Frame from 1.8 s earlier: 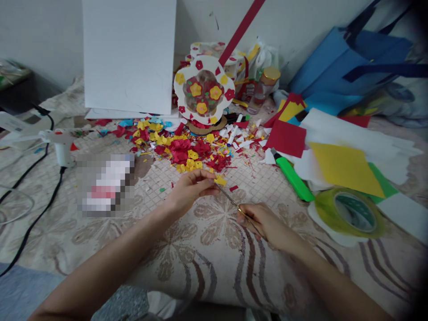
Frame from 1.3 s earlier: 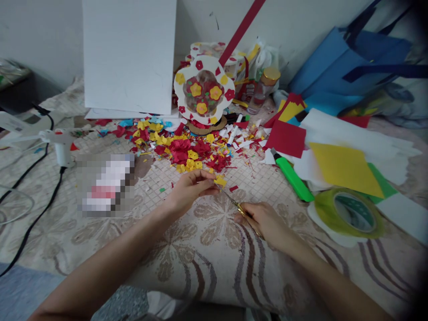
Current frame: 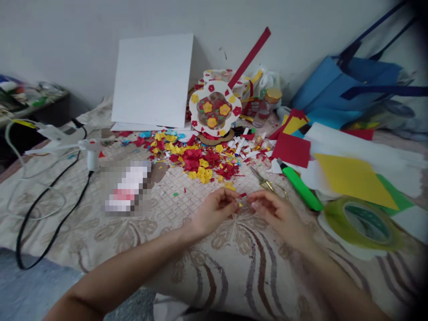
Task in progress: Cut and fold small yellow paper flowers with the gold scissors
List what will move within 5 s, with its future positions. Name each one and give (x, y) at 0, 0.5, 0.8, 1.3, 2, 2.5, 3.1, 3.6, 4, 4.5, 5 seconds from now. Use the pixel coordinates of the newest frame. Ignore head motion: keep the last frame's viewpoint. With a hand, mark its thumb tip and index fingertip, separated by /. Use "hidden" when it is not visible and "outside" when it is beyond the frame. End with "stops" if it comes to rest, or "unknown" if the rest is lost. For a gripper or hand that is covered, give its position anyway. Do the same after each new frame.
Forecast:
small yellow paper flower: (239, 205) (242, 206) (241, 207) (241, 206) (241, 206) (242, 208) (241, 205) (242, 208) (239, 201) (227, 192) (229, 193)
left hand: (242, 203)/(238, 199) (247, 209)/(241, 205) (246, 209)/(240, 205) (245, 207)/(239, 202) (238, 208)/(241, 202) (239, 210)/(243, 198) (242, 209)/(239, 200) (242, 208)/(238, 200) (236, 200)/(234, 194) (227, 192)/(228, 189) (231, 199)/(230, 196)
right hand: (253, 201)/(251, 199) (245, 207)/(244, 213) (244, 206)/(244, 211) (244, 207)/(244, 207) (241, 208)/(245, 213) (241, 212)/(246, 216) (246, 210)/(245, 212) (246, 204)/(245, 210) (251, 198)/(245, 205) (249, 199)/(246, 205) (253, 195)/(249, 201)

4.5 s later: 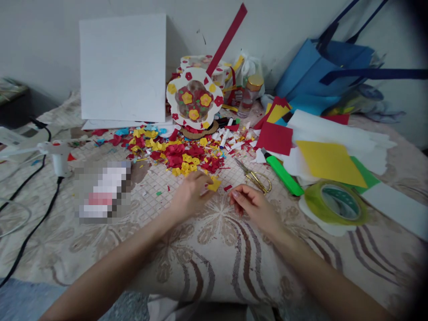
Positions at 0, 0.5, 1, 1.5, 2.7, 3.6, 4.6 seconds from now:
small yellow paper square: (216, 181) (216, 181) (220, 184) (229, 192) (229, 194) stops
left hand: (212, 187)/(212, 183) (217, 193)/(215, 190) (217, 190)/(219, 190) (214, 187)/(217, 180) (220, 200)/(227, 195) (226, 203)/(217, 197) (222, 205)/(232, 200)
right hand: (233, 192)/(230, 198) (237, 188)/(233, 194) (235, 189)/(229, 183) (235, 192)/(232, 188) (234, 193)/(234, 190) (234, 198)/(237, 188) (236, 195)/(233, 189)

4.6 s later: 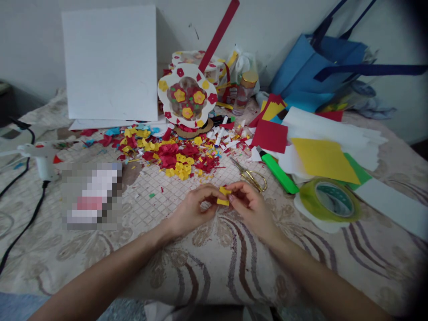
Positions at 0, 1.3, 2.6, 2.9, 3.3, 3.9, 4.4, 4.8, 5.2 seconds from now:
left hand: (217, 206)/(227, 201) (223, 206)/(218, 201) (224, 203)/(218, 204) (223, 204)/(220, 203) (222, 203)/(220, 205) (221, 200)/(217, 205) (220, 196)/(216, 203) (220, 196)/(215, 203) (221, 198)/(216, 208)
right hand: (230, 196)/(228, 190) (227, 201)/(223, 196) (225, 199)/(226, 202) (227, 198)/(227, 201) (226, 199)/(226, 202) (220, 203)/(225, 206) (222, 200)/(225, 205) (221, 202)/(226, 208) (220, 207)/(225, 212)

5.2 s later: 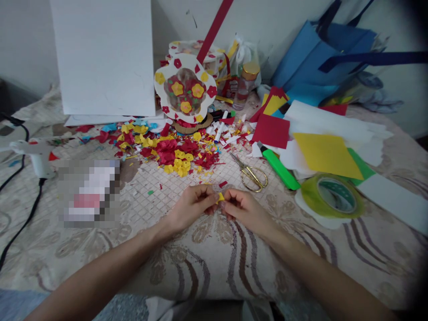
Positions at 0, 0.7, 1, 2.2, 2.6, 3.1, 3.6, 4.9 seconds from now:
gold scissors: (249, 172) (249, 172) (246, 173) (237, 183) (228, 201) (220, 208) (220, 207) (249, 174)
small yellow paper square: (221, 197) (217, 194) (221, 200) (219, 192) (207, 179) (206, 181) (205, 182) (217, 198)
left hand: (220, 195)/(216, 205) (221, 200)/(215, 205) (221, 203)/(216, 209) (221, 196)/(217, 200) (207, 181)/(202, 185) (208, 183)/(202, 186) (208, 183)/(202, 186) (220, 200)/(218, 204)
right hand: (219, 204)/(225, 209) (221, 199)/(225, 206) (247, 175)/(250, 175) (225, 194)/(231, 191) (228, 203)/(223, 210) (220, 213)/(225, 224) (220, 213)/(226, 223) (240, 189)/(235, 184)

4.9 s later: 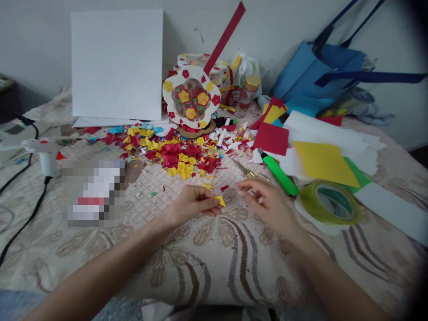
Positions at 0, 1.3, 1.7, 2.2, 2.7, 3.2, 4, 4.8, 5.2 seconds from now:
left hand: (223, 203)/(220, 206) (219, 208)/(217, 201) (220, 205)/(219, 200) (224, 202)/(219, 202) (225, 204)/(218, 198) (221, 201)/(217, 202) (222, 201)/(216, 194) (223, 198)/(218, 192) (226, 202)/(223, 208)
right hand: (242, 193)/(237, 188) (228, 205)/(224, 204) (231, 203)/(223, 198) (227, 201)/(229, 203) (226, 201)/(229, 199) (227, 202)/(228, 199) (226, 201)/(227, 200) (227, 199)/(230, 207) (227, 199)/(230, 206)

